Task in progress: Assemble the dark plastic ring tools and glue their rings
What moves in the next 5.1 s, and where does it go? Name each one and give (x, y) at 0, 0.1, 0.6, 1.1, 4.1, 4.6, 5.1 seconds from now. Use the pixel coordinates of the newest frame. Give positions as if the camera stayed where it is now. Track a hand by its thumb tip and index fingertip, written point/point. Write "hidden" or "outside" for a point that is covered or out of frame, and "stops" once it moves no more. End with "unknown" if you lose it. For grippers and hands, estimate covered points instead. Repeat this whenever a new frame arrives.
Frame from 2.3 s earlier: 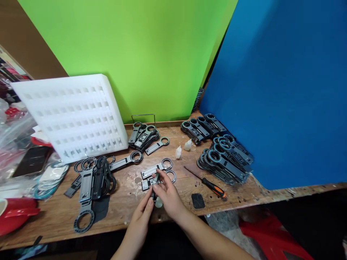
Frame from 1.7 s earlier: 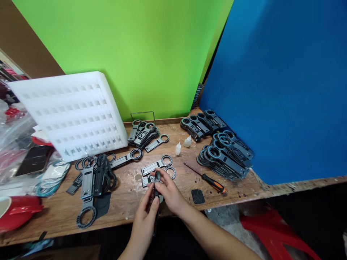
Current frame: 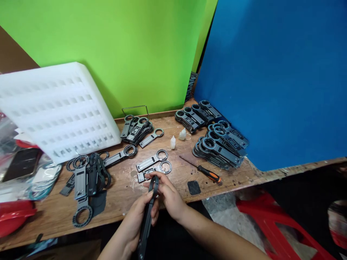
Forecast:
dark plastic ring tool: (148, 215) (148, 215) (152, 212) (146, 215) (101, 219) (92, 215) (110, 201)
left hand: (154, 188)/(157, 199) (155, 189)/(158, 198) (158, 191)/(160, 192) (153, 190)/(155, 189) (102, 214)/(105, 207) (99, 210)/(104, 199) (114, 197)/(117, 187)
right hand: (157, 183)/(151, 175) (159, 183)/(152, 173) (159, 179)/(154, 168) (156, 178)/(152, 173) unknown

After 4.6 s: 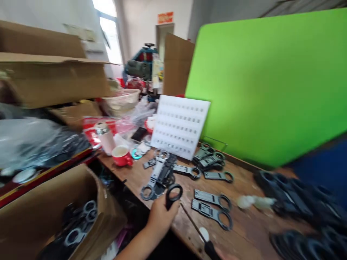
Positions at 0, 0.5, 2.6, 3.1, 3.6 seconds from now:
dark plastic ring tool: (171, 199) (183, 203) hidden hidden (206, 231)
black and orange screwdriver: hidden hidden (227, 256) outside outside
left hand: (178, 201)/(181, 196) (190, 203)/(192, 196) unknown

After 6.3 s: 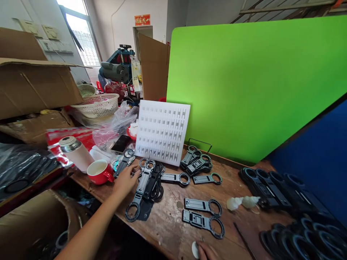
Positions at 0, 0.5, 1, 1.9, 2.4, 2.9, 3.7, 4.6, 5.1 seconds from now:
dark plastic ring tool: (139, 194) (140, 197) (182, 215) (200, 213) (200, 213) (200, 213) (200, 213) (220, 239) (220, 240)
dark plastic ring tool: hidden hidden (189, 226) outside (204, 244) (207, 249) (213, 248) (227, 244) (227, 244)
left hand: (140, 170)/(138, 164) (144, 179)/(141, 176) unknown

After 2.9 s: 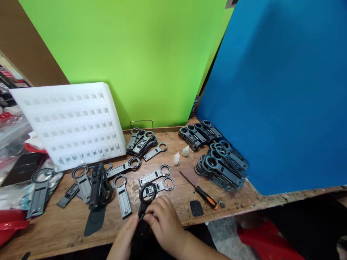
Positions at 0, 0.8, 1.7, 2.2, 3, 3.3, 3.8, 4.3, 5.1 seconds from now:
dark plastic ring tool: (123, 196) (123, 196) (139, 207) (132, 211) (171, 214) (168, 213) (171, 210) (170, 210) (145, 222)
dark plastic ring tool: (143, 217) (161, 205) (162, 198) stops
dark plastic ring tool: (96, 186) (96, 186) (96, 186) (96, 186) (96, 186) (96, 186) (96, 186) (96, 186) (96, 177)
left hand: (134, 214)/(142, 209) (141, 203)/(141, 195) (134, 206)/(141, 196) (127, 209)/(133, 202) (157, 228)/(159, 211) (155, 227)/(158, 211) (155, 229)/(157, 214) (154, 221)/(154, 211) (125, 176)/(126, 169)
right hand: (144, 219)/(146, 221) (175, 195)/(177, 198) (143, 218)/(140, 197) (139, 239)/(138, 236) (182, 207)/(181, 204) (180, 206)/(180, 207) (181, 205)/(179, 206) (181, 210)/(182, 212) (183, 206)/(181, 206)

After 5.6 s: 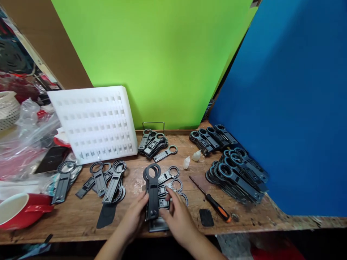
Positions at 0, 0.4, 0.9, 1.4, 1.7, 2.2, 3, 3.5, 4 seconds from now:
dark plastic ring tool: (153, 192) (152, 195) (152, 199) (153, 207) (148, 206) (161, 208) (162, 166) stops
dark plastic ring tool: (148, 195) (141, 211) (130, 200) (130, 200) (130, 200) (130, 200) (130, 200) (137, 192) (149, 202)
left hand: (148, 193)/(154, 187) (143, 198)/(145, 194) (148, 206)/(152, 197) (151, 205)/(155, 202) (145, 200)/(150, 201) (159, 210)/(159, 196) (159, 166)/(161, 163) (134, 203)/(130, 191) (144, 201)/(148, 193)
right hand: (164, 209)/(166, 190) (155, 209)/(156, 191) (157, 211)/(158, 192) (155, 217)/(154, 211) (153, 225)/(152, 222) (165, 202)/(164, 202) (189, 197)/(186, 195) (189, 197)/(186, 195) (151, 212)/(150, 195)

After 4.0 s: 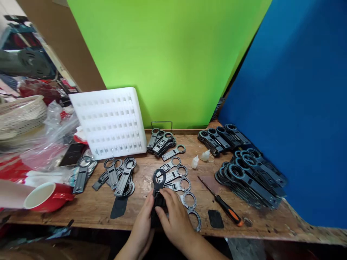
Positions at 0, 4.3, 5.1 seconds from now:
dark plastic ring tool: (157, 196) (130, 207) (133, 215)
left hand: (153, 196)/(156, 189) (141, 195)/(154, 194) (137, 218)/(141, 202)
right hand: (159, 207)/(158, 190) (161, 222)/(159, 219) (209, 208)/(209, 202)

